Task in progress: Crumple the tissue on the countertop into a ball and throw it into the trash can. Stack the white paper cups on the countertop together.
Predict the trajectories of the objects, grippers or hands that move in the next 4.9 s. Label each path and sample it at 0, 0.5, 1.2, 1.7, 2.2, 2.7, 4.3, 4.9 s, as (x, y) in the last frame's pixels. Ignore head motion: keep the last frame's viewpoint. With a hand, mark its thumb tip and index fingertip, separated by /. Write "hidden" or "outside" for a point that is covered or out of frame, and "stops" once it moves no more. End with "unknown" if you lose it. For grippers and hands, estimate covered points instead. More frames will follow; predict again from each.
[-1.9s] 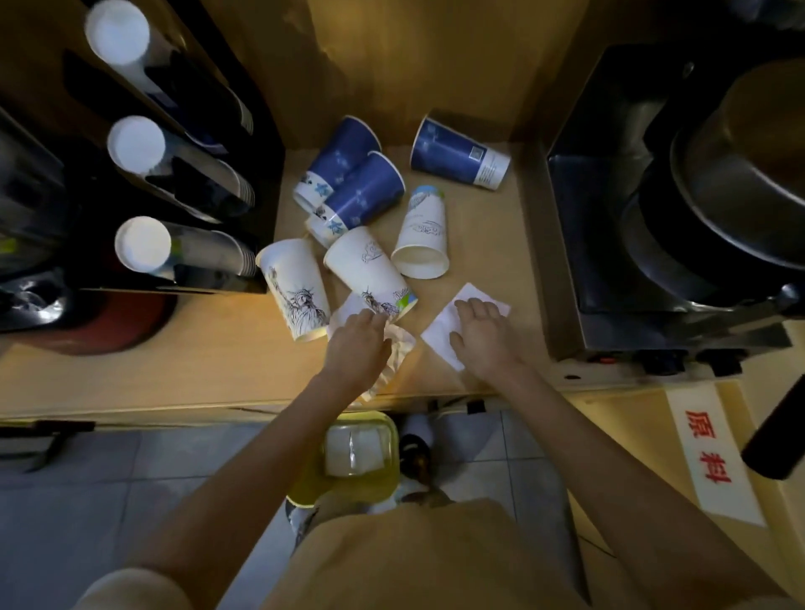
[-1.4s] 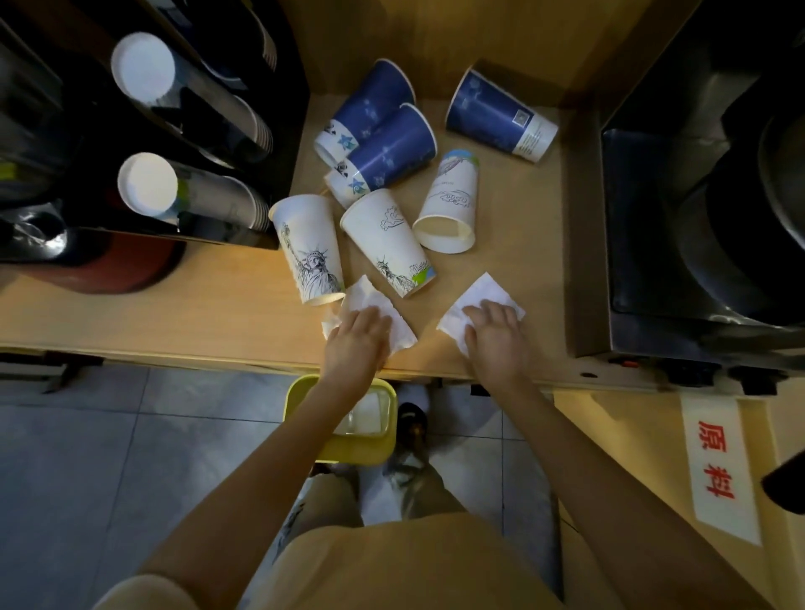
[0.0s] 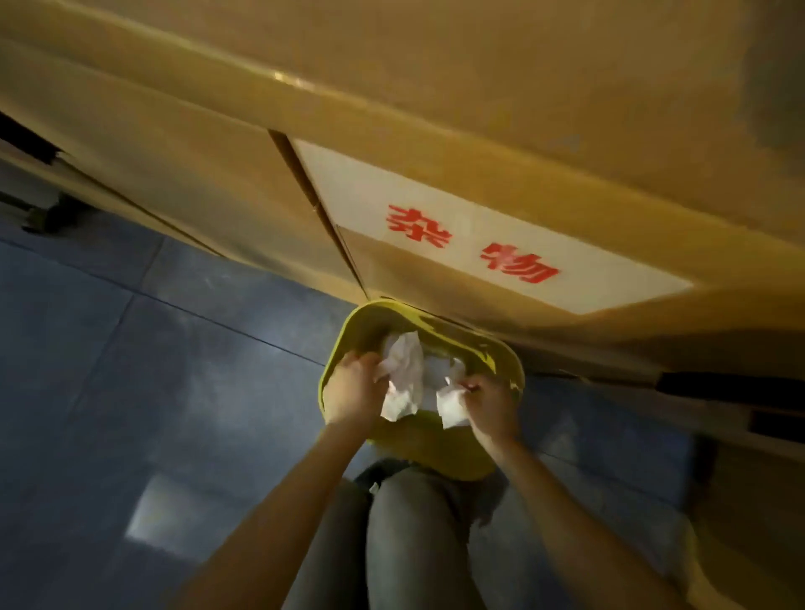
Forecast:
smaller white tissue: (453, 402) (437, 394) (438, 388) (438, 388) (438, 388) (438, 388) hidden hidden
left hand: (383, 370)/(380, 369) (390, 393)/(387, 398) (655, 116)/(513, 235) unknown
right hand: (461, 393)/(453, 391) (448, 399)/(441, 389) (724, 317)/(692, 375) unknown

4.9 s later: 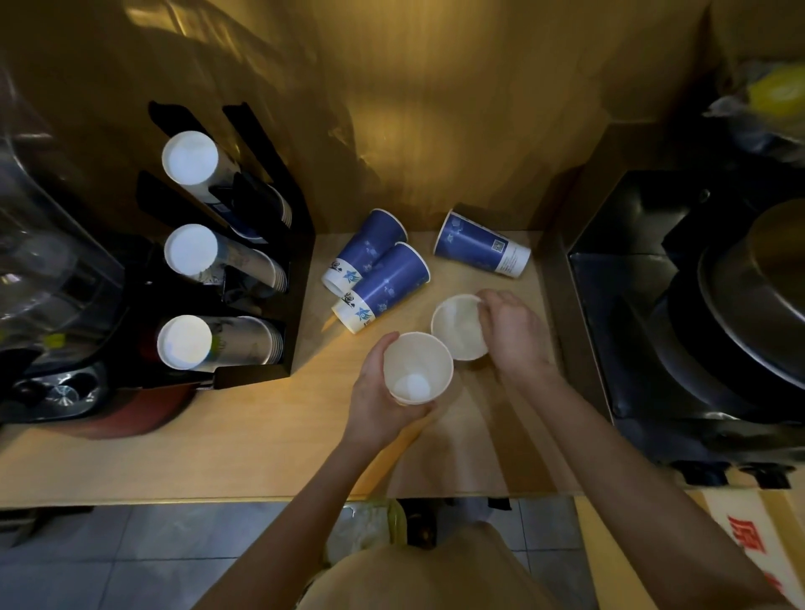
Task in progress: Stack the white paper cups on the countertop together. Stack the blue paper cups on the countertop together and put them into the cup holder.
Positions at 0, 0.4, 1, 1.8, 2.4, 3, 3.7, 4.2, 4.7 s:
white paper cup with statue drawing: (416, 369) (417, 375) (415, 373) (545, 337) (532, 329) stops
white paper cup with green patch: (416, 377) (416, 384) (415, 378) (543, 340) (527, 336) stops
white paper cup with blue patch: (462, 326) (455, 293) (416, 365) (548, 329) (536, 322) stops
blue paper cup: (365, 250) (365, 250) (365, 250) (365, 250) (365, 250) (373, 237) (360, 266) (354, 251) (412, 221)
blue paper cup: (382, 285) (382, 285) (382, 285) (382, 285) (382, 285) (386, 278) (394, 279) (405, 303) (408, 318)
left hand: (437, 405)/(396, 334) (439, 406)/(393, 336) (443, 405)/(394, 339) (559, 367)/(528, 296) (454, 310)/(444, 278) (363, 262)/(345, 232) (358, 289)/(343, 287) (345, 281)/(335, 284) (415, 300)/(387, 243)
right hand: (485, 303)/(480, 291) (496, 257)/(490, 237) (446, 343)/(432, 319) (578, 322)/(577, 309) (498, 254)/(503, 248) (398, 264)/(432, 249) (397, 246)/(425, 248) (390, 328)/(431, 275) (387, 328)/(428, 284)

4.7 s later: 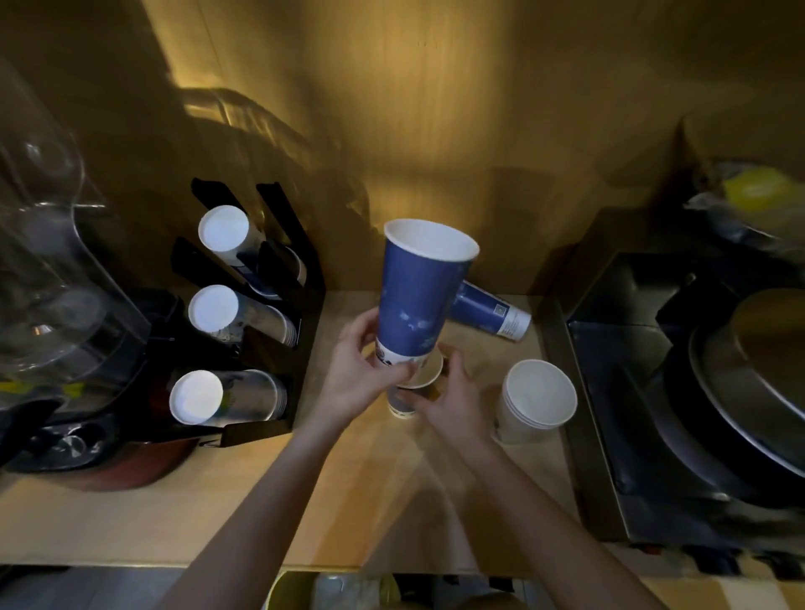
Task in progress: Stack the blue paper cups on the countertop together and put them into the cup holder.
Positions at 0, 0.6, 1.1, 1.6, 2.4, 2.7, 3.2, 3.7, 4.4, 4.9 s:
blue paper cup: (420, 292) (408, 319) (410, 356) (422, 345) (427, 343) (427, 342) (418, 355) (409, 351) (350, 291) (222, 149)
blue paper cup: (413, 381) (410, 384) (408, 382) (422, 363) (425, 351) (426, 351) (419, 365) (409, 366) (333, 260) (216, 119)
blue paper cup: (488, 311) (488, 311) (488, 311) (488, 311) (466, 306) (452, 242) (432, 301) (409, 340) (363, 315) (220, 167)
left hand: (421, 368)/(396, 311) (425, 377)/(389, 329) (432, 389)/(387, 317) (443, 375)/(406, 311) (448, 373)/(414, 307) (448, 373)/(412, 310) (452, 369)/(405, 322) (434, 371)/(387, 329) (341, 322)/(370, 264) (158, 239)/(155, 157)
right hand: (392, 391)/(433, 348) (399, 398)/(433, 347) (399, 403)/(435, 353) (453, 334)/(451, 335) (465, 324)/(482, 291) (445, 256)/(463, 224) (421, 345)/(468, 268) (424, 366)/(439, 326) (379, 256)/(343, 320) (209, 201)/(244, 160)

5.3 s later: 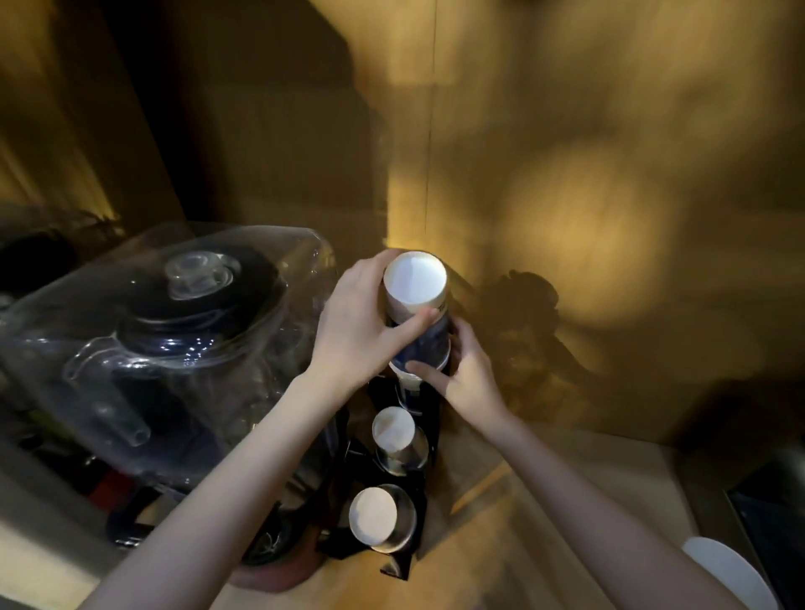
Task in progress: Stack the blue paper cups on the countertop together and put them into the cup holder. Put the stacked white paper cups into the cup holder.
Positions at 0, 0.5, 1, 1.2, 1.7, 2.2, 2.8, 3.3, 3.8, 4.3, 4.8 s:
white paper cup with statue drawing: hidden hidden hidden hidden hidden (730, 603) (712, 558) (556, 491) (444, 516) (357, 529) (367, 528)
white paper cup with green patch: hidden hidden hidden hidden hidden outside (712, 565) (554, 475) (452, 504) (358, 524) (367, 524)
white paper cup with blue patch: (732, 574) (732, 574) (732, 574) (732, 574) (732, 574) (733, 590) (714, 551) (558, 499) (441, 522) (355, 532) (366, 529)
blue paper cup: (416, 317) (418, 338) (415, 350) (417, 348) (416, 367) stops
blue paper cup: (416, 308) (418, 333) (415, 347) (417, 345) (415, 361) stops
blue paper cup: (416, 323) (418, 342) (415, 353) (416, 351) (416, 371) stops
left hand: (438, 308)/(402, 247) (436, 344)/(410, 297) (429, 364)/(400, 321) (429, 361)/(399, 318) (572, 428)/(563, 381) (703, 579)/(664, 556) (658, 527)/(684, 595) (561, 541)/(541, 515) (443, 585)/(420, 476) (358, 581)/(351, 471) (373, 547)/(365, 472)
right hand: (405, 365)/(438, 314) (426, 363)/(445, 319) (437, 360)/(434, 331) (442, 364)/(435, 329) (573, 449)/(584, 395) outside/(782, 598) (738, 586)/(739, 568) (610, 554)/(594, 533) (419, 570)/(449, 498) (339, 558)/(392, 480) (363, 548)/(389, 479)

